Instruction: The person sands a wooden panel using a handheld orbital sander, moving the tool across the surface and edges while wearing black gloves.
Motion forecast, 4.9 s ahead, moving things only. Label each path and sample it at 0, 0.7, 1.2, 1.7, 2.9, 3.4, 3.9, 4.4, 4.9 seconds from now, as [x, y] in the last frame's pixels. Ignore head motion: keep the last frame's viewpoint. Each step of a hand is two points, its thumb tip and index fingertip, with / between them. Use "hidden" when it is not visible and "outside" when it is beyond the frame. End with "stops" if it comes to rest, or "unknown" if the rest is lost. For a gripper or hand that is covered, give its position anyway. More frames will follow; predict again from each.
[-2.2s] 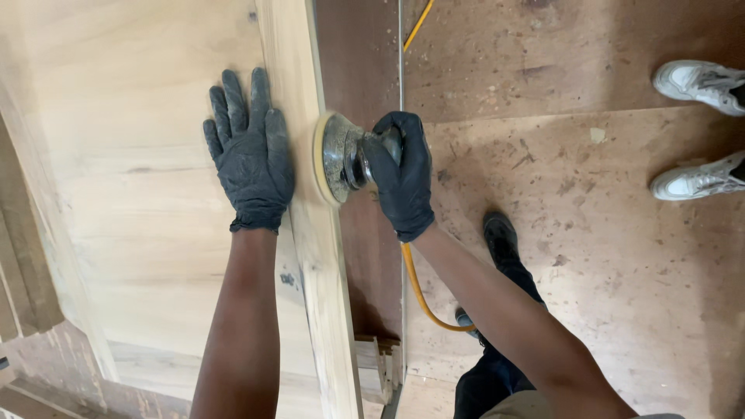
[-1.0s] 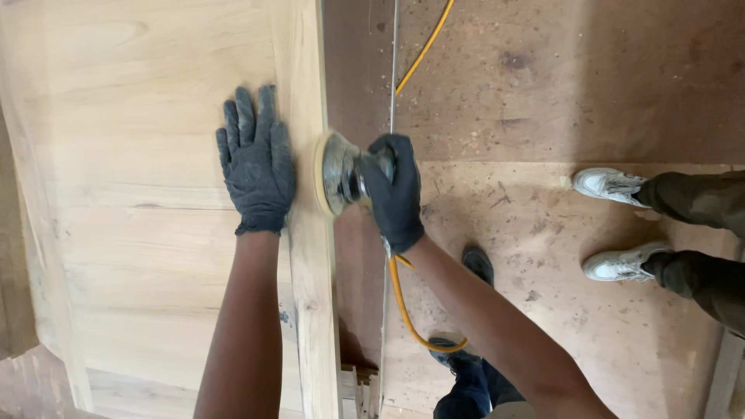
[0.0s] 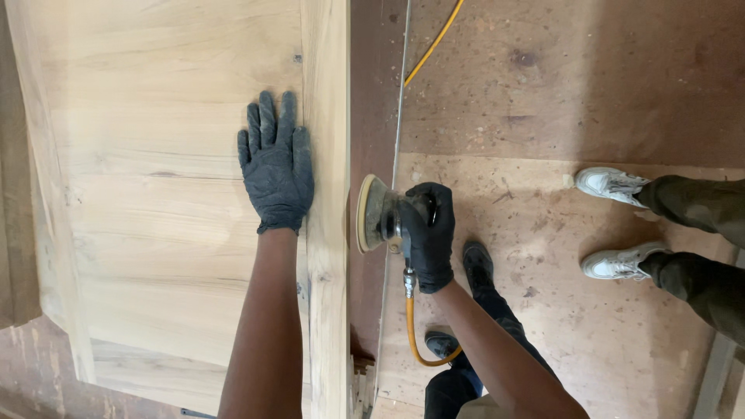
pneumatic orbital sander with yellow hose: [390, 215] [391, 222] [387, 220] [390, 224] [375, 261] [375, 211] [381, 26] outside outside
left hand: [301, 132]/[290, 97] [301, 133]/[291, 99] [304, 132]/[293, 98] [305, 130]/[294, 94] [300, 131]/[291, 96] [301, 67]/[284, 25] outside outside outside
right hand: [400, 207]/[416, 196] [402, 213]/[418, 203] [400, 215]/[417, 203] [402, 212]/[419, 200] [387, 256]/[395, 250] [392, 202]/[397, 198] [404, 13]/[410, 15] outside outside

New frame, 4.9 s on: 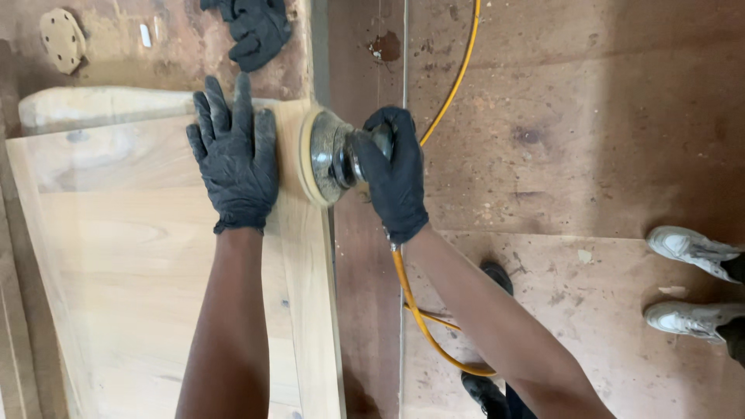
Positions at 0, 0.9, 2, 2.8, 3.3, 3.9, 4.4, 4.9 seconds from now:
pneumatic orbital sander with yellow hose: [340, 156] [343, 158] [357, 293] [348, 271] [357, 258] [343, 126] [349, 236] [363, 382]
left hand: [268, 120]/[247, 82] [284, 212]/[257, 175] [372, 418]/[307, 367] outside [352, 383]/[309, 338] [344, 274]/[296, 218] [355, 365]/[304, 329] outside
right hand: [361, 134]/[372, 137] [367, 141]/[377, 137] [376, 277]/[385, 276] [372, 261]/[379, 253] [379, 247]/[384, 244] [364, 102]/[374, 104] [370, 216]/[377, 214] [376, 374]/[388, 361]

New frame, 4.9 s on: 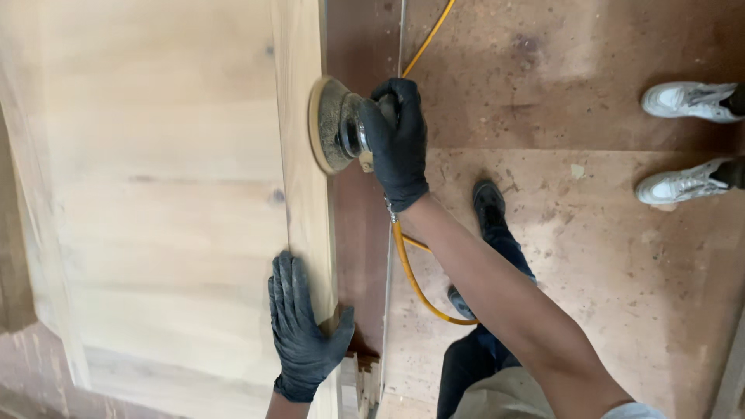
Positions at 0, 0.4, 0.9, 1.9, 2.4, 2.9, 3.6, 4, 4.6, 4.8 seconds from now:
pneumatic orbital sander with yellow hose: [348, 126] [354, 253] [352, 123] outside outside [352, 183] [356, 281] [346, 161] outside outside
left hand: [352, 307]/[300, 265] [344, 321]/[306, 292] [341, 226]/[285, 167] [335, 84]/outside [351, 141]/[280, 70] [304, 306]/[283, 275] [292, 252]/[274, 216] [278, 154]/[261, 117] [269, 71]/[253, 31] [270, 73]/[254, 30]
right hand: [363, 107]/[377, 105] [374, 237]/[380, 237] [369, 105]/[380, 111] outside outside [369, 165]/[379, 164] [370, 270]/[379, 266] [366, 144]/[373, 151] outside outside

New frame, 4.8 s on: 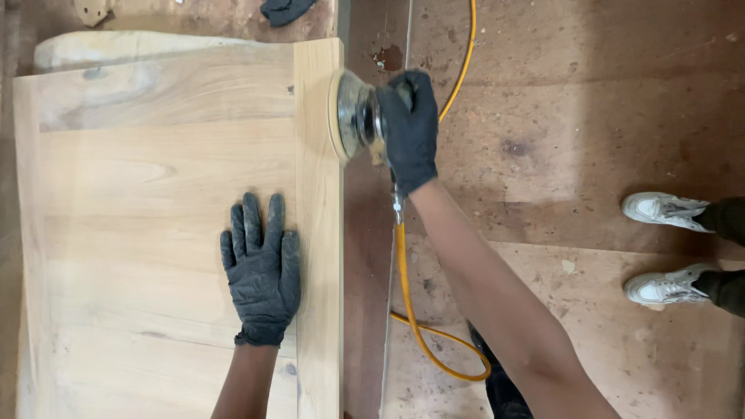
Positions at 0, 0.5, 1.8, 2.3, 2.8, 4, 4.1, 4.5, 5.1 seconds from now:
pneumatic orbital sander with yellow hose: [364, 115] [368, 128] outside [374, 335] outside outside outside outside [366, 403]
left hand: [291, 238]/[278, 200] [295, 225]/[283, 188] outside [287, 387]/[257, 354] outside outside outside outside outside
right hand: [385, 88]/[391, 93] [390, 103]/[399, 117] outside [397, 323]/[401, 322] outside outside outside outside [386, 391]/[390, 388]

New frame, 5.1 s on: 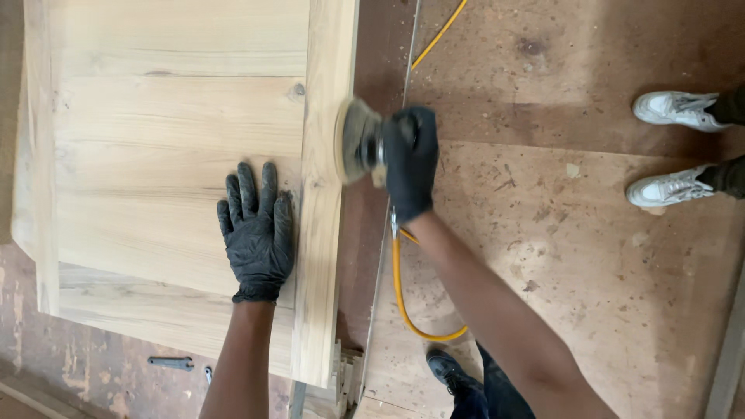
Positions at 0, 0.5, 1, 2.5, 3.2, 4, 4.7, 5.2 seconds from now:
pneumatic orbital sander with yellow hose: [369, 141] [403, 125] [300, 316] [310, 323] [314, 155] outside [306, 217] outside
left hand: [282, 204]/[269, 168] [336, 278]/[300, 247] [277, 370]/[246, 341] [266, 337]/[249, 310] [277, 235]/[222, 219] [274, 204]/[204, 193] [263, 214]/[226, 191] [285, 84]/[232, 61]
right hand: [390, 124]/[394, 126] [398, 108]/[436, 91] [295, 327]/[280, 314] [302, 332]/[279, 303] [288, 155]/[289, 130] outside [289, 223]/[279, 201] outside

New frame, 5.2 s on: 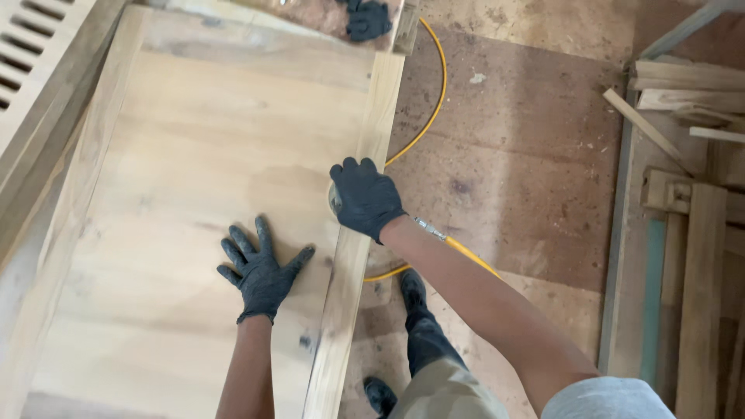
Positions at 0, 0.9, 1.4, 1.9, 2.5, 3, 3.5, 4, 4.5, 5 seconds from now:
pneumatic orbital sander with yellow hose: [354, 200] [372, 110] [390, 61] [356, 188] [386, 77] [375, 129] [339, 255] [343, 296] [369, 158] [395, 70]
left hand: [308, 249]/[263, 221] [321, 172]/[270, 147] [318, 172]/[268, 146] [321, 215]/[289, 189] [322, 185]/[288, 151] [313, 206]/[281, 174] [288, 327]/[256, 291] unknown
right hand: [334, 200]/[335, 176] [354, 106]/[356, 93] [375, 59]/[384, 29] [340, 187]/[340, 172] [372, 66]/[377, 46] [357, 128]/[361, 94] [317, 260]/[318, 225] [320, 301]/[320, 276] [350, 155]/[357, 126] [380, 65]/[392, 35]

